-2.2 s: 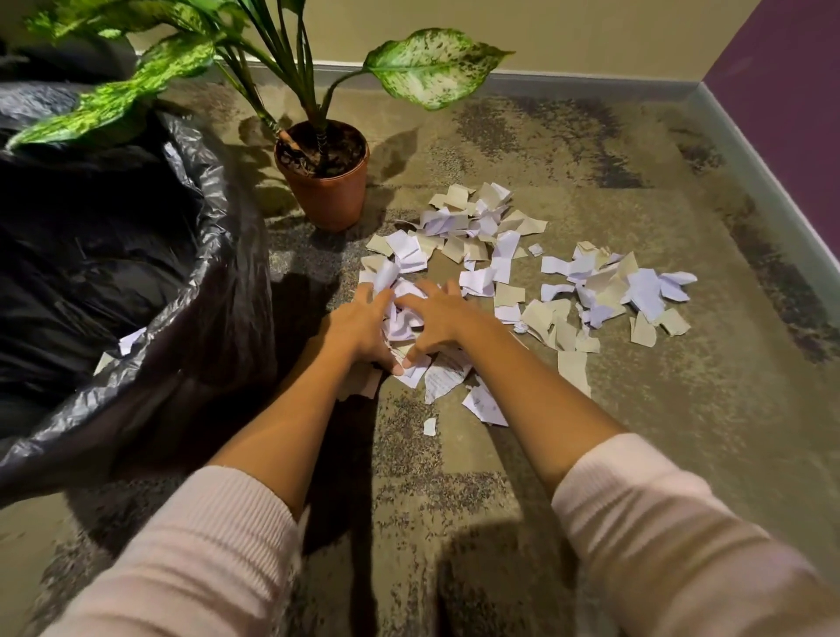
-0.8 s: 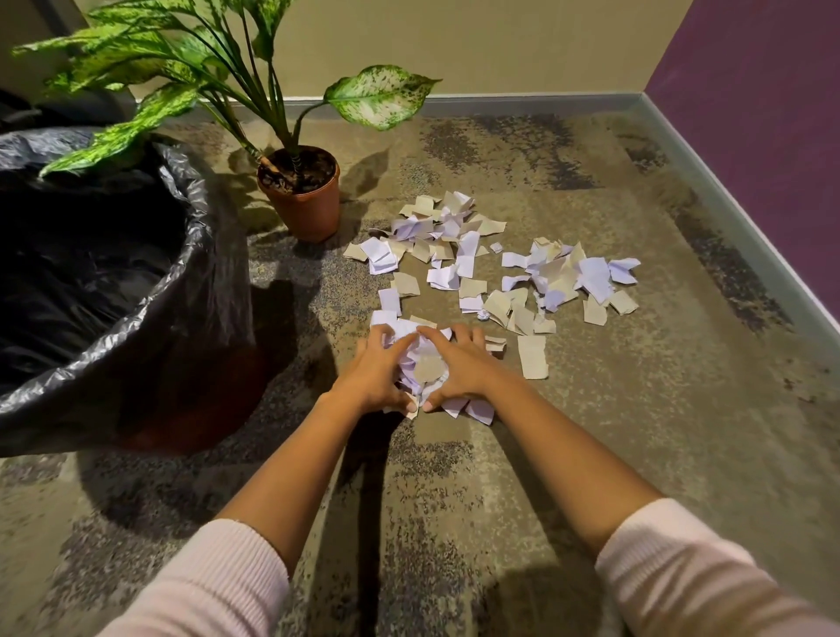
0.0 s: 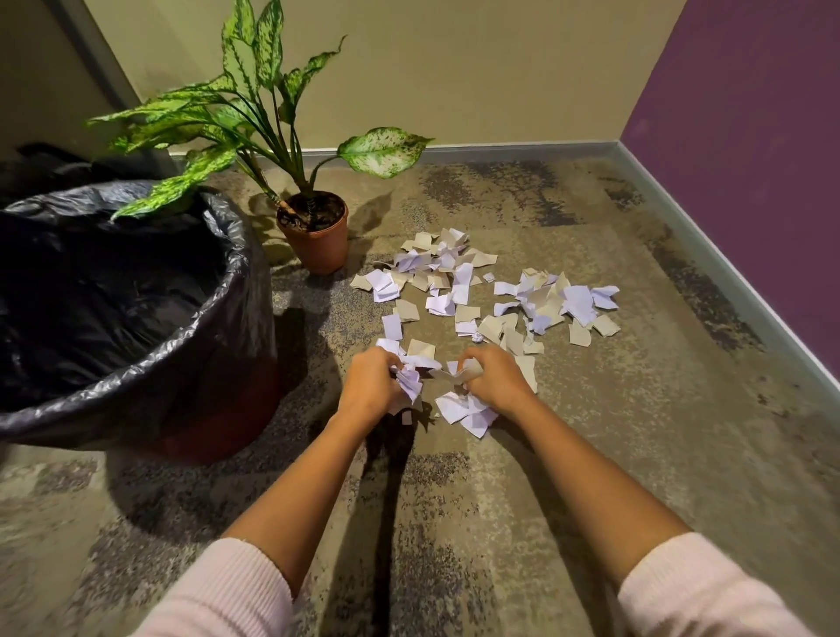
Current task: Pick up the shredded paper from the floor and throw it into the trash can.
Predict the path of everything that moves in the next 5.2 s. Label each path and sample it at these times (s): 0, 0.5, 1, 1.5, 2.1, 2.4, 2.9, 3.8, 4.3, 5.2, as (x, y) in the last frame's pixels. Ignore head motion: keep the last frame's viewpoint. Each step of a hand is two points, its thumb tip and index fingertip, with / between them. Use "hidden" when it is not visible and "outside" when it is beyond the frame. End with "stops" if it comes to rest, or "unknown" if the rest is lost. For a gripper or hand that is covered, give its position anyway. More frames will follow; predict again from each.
handful of torn paper pieces: (417, 378) (410, 301) (265, 195) (94, 263) (149, 360) (149, 360) (149, 360) hidden hidden hidden
left hand: (395, 385)/(391, 388) (381, 315)/(378, 318) (198, 218)/(198, 207) (36, 297)/(44, 291) (45, 317)/(29, 238) (65, 265)/(59, 195) (342, 280)/(351, 230) (410, 424)/(403, 396) (412, 398)/(389, 333) (407, 379)/(393, 332)
right hand: (470, 382)/(457, 367) (460, 312)/(444, 295) (305, 210)/(290, 189) (131, 244)/(114, 216) (115, 306)/(87, 245) (149, 247)/(120, 211) (376, 267)/(357, 242) (455, 434)/(460, 385) (421, 400)/(421, 337) (402, 382)/(393, 326)

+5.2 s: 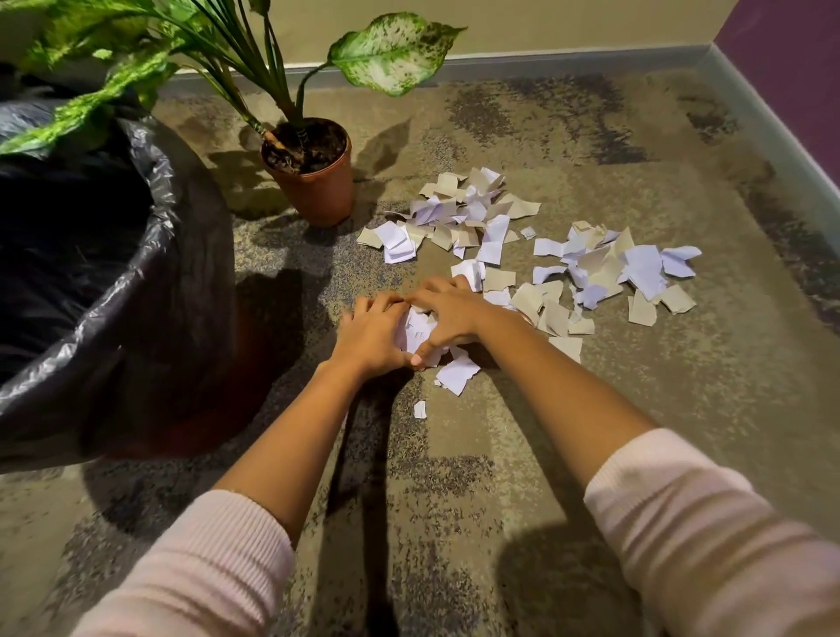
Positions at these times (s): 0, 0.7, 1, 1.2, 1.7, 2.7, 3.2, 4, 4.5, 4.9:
handful of white paper pieces: (420, 334) (433, 388) (435, 387) (432, 385) (431, 377) (391, 217) (117, 88) (81, 352) stops
left hand: (422, 362)/(407, 302) (422, 423)/(419, 358) (422, 410)/(420, 364) (418, 398)/(419, 373) (413, 393)/(415, 391) (355, 246)/(362, 246) (10, 122)/outside outside (179, 135)/(188, 93) (398, 348)/(400, 326)
right hand: (416, 367)/(406, 295) (441, 424)/(425, 360) (440, 418)/(428, 364) (440, 409)/(430, 373) (444, 383)/(436, 371) (391, 232)/(402, 214) (75, 106)/(103, 89) outside (259, 186)/(250, 150) (451, 348)/(449, 329)

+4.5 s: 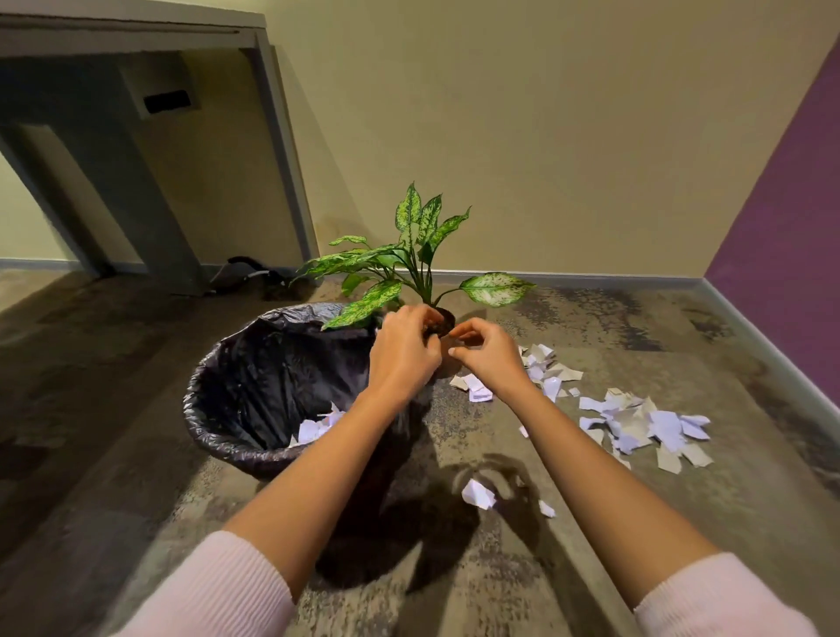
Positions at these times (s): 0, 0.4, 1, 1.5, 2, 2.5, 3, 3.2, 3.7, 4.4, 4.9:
white paper scrap: (478, 494) (478, 494) (487, 497) (501, 493) (525, 490) (498, 489) (459, 498) (476, 521) stops
tiny white paper bits: (546, 508) (546, 508) (549, 505) (546, 497) (543, 500) (539, 502) hidden hidden hidden (589, 513) hidden
left hand: (434, 335)/(438, 320) (494, 452)/(495, 439) (477, 499)/(486, 479) (506, 494)/(498, 491) (515, 482)/(519, 480) (492, 486)/(495, 489) (463, 494)/(455, 494) (477, 520)/(473, 514) (474, 507)/(471, 505) (477, 517)/(472, 510) (478, 515)/(471, 510)
right hand: (449, 354)/(451, 340) (527, 460)/(525, 447) (546, 509)/(543, 506) (546, 495)/(537, 484) (546, 494)/(540, 496) (540, 504)/(536, 507) (539, 505)/(527, 501) (536, 502)/(528, 500) (577, 518)/(571, 518) (593, 515)/(584, 507) (588, 523)/(581, 523)

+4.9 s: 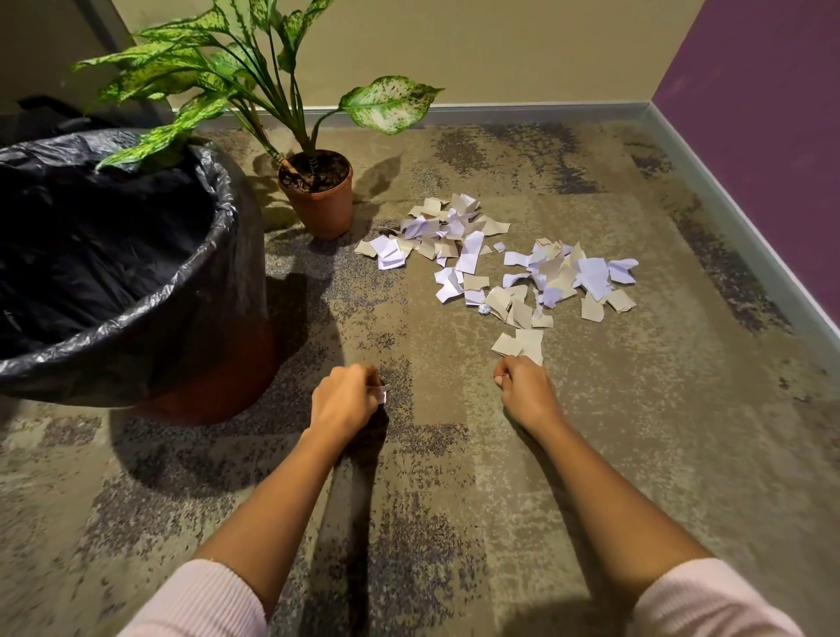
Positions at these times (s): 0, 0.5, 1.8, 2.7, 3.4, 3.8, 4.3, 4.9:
white paper scrap: (381, 395) (382, 400) (371, 301) (63, 218) hidden hidden hidden hidden
tiny white paper bits: hidden hidden (447, 289) (116, 194) hidden hidden hidden hidden
left hand: (384, 391)/(376, 388) (388, 397)/(381, 393) (376, 288)/(372, 286) (61, 205)/(68, 210) (68, 218)/(92, 224) (197, 181)/(182, 185) (427, 337)/(427, 332) (474, 383)/(465, 366)
right hand: (504, 381)/(497, 382) (488, 403)/(478, 392) (444, 290)/(443, 286) (113, 170)/(139, 205) (170, 194)/(154, 194) (253, 193)/(262, 194) (497, 312)/(494, 319) (527, 366)/(548, 354)

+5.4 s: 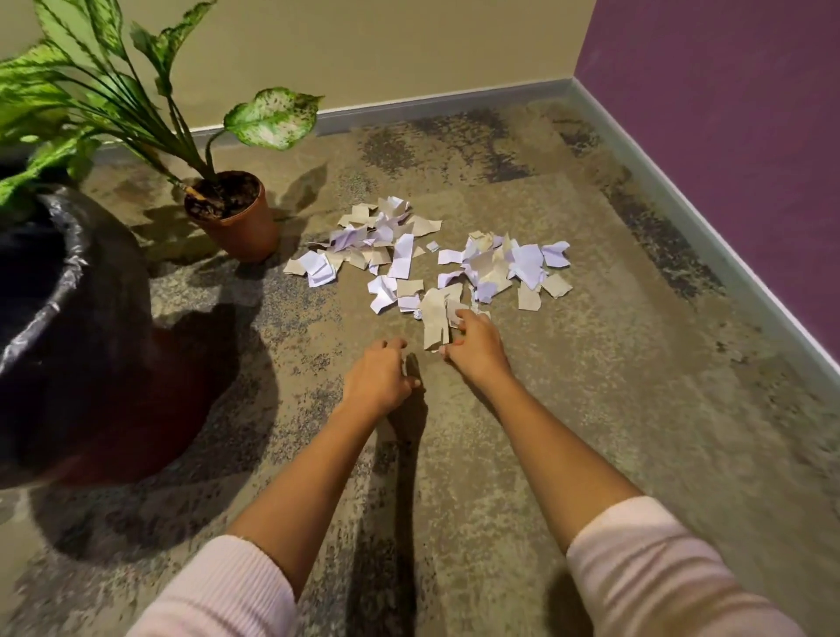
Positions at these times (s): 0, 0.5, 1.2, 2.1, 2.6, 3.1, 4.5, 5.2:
bunch of beige and white paper pieces: (488, 273) (488, 273) (488, 273) (488, 273) (488, 273) (488, 273) (481, 269) (457, 290)
left hand: (414, 381)/(401, 342) (404, 373)/(394, 332) (390, 390)/(381, 363) unknown
right hand: (443, 350)/(454, 316) (470, 367)/(461, 361) (442, 396)/(440, 397) (247, 199)/(250, 206) outside (234, 222)/(234, 225) (505, 302)/(529, 240) (461, 327)/(457, 260)

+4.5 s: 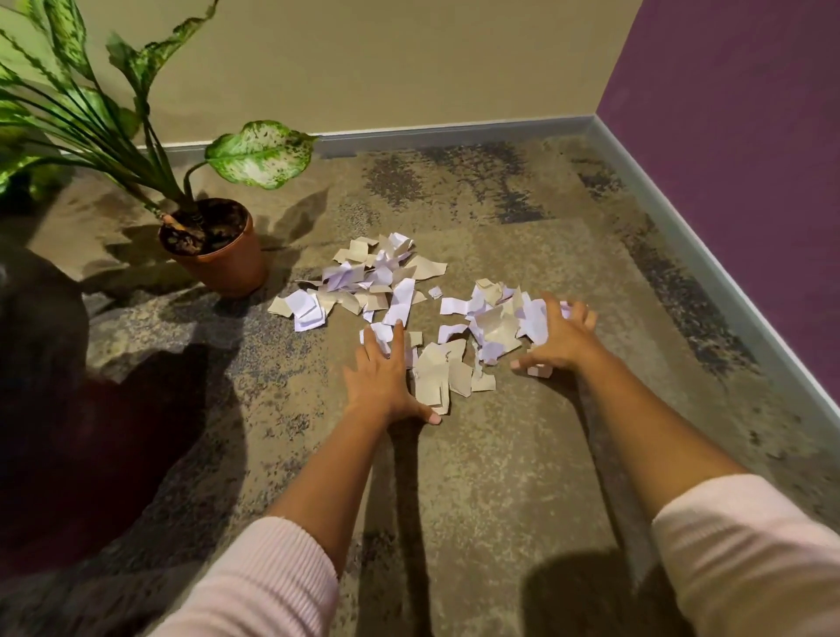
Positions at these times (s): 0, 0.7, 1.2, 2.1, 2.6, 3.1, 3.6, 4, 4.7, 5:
bunch of beige and white paper pieces: (488, 331) (459, 349) (446, 362) (182, 170) outside outside outside outside hidden hidden
left hand: (438, 423)/(396, 322) (454, 410)/(439, 326) (430, 389)/(433, 367) (147, 206)/(131, 148) outside outside (233, 276)/(212, 210) (374, 415)/(335, 357) (391, 379)/(363, 328) (328, 335)/(305, 301)
right hand: (513, 367)/(543, 297) (462, 394)/(462, 313) (453, 388)/(443, 364) (210, 218)/(153, 174) outside outside (221, 260)/(213, 217) (450, 377)/(458, 334) (428, 362)/(436, 325) (446, 312)/(446, 280)

